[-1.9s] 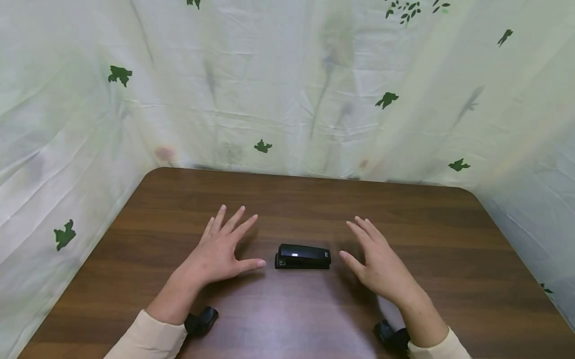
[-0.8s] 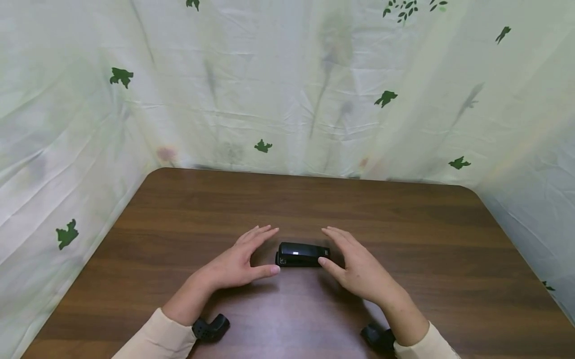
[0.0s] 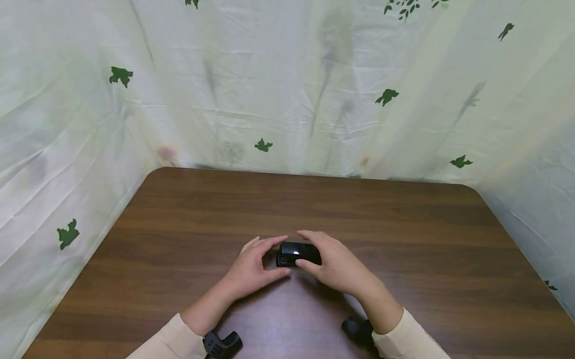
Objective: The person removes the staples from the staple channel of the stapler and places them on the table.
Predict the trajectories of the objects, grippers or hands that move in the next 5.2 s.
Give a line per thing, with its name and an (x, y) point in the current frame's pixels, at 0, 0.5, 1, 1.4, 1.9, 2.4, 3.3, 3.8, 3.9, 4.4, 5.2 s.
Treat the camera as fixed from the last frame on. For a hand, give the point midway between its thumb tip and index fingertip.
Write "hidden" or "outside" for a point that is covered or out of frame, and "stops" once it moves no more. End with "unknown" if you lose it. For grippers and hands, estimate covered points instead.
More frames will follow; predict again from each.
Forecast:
right hand: (289, 248) (289, 253) (290, 253) (290, 253) (293, 251) (298, 249) (308, 246) (314, 245) (315, 245) (322, 248) (339, 250)

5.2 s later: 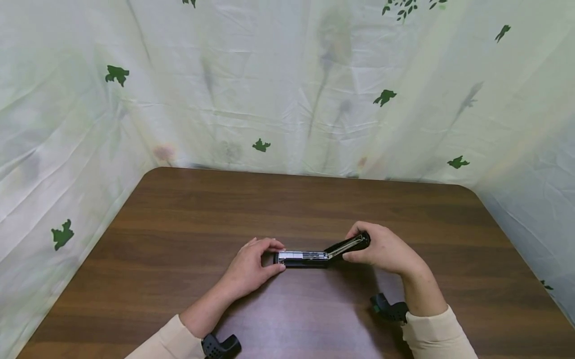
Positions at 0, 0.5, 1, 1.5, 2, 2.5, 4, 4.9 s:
black stapler: (310, 260) (313, 260) (313, 259) (311, 260) (306, 261) (303, 261) (298, 261) (297, 261)
right hand: (337, 250) (343, 254) (339, 246) (325, 239) (306, 253) (300, 257) (294, 258) (293, 257)

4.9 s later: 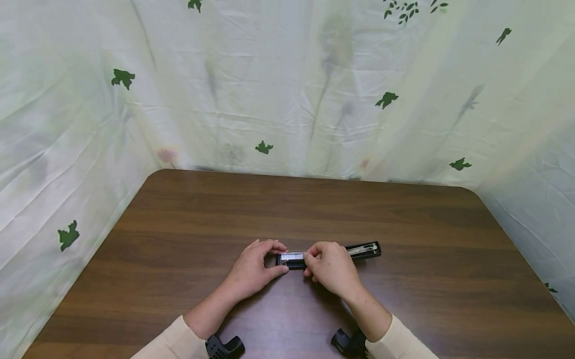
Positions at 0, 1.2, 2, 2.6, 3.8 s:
short silver staple strip: (300, 256) (300, 255) (297, 268) hidden (297, 288)
right hand: (296, 258) (294, 256) (295, 266) (297, 280) (298, 261)

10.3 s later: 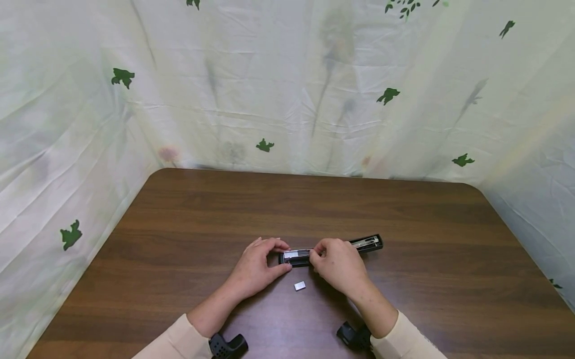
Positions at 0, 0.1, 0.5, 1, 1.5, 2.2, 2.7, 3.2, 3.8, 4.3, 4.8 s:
right hand: (304, 256) (303, 256) (301, 257) (298, 258) (296, 258) (292, 258) (290, 260) (288, 257) (286, 256) (287, 255) (291, 250)

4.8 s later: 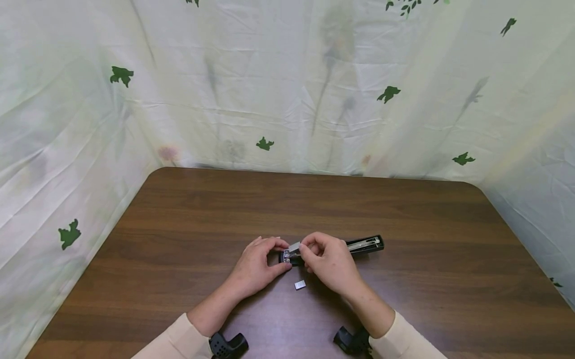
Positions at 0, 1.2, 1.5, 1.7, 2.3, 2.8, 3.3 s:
black stapler: (296, 258) (307, 251) (308, 250) (308, 251) (307, 252) (307, 252) hidden
long silver staple strip: (295, 246) (287, 280) (289, 280) (290, 280) (290, 281) (289, 283) hidden
right hand: (291, 248) (284, 277) (286, 278) (288, 277) stops

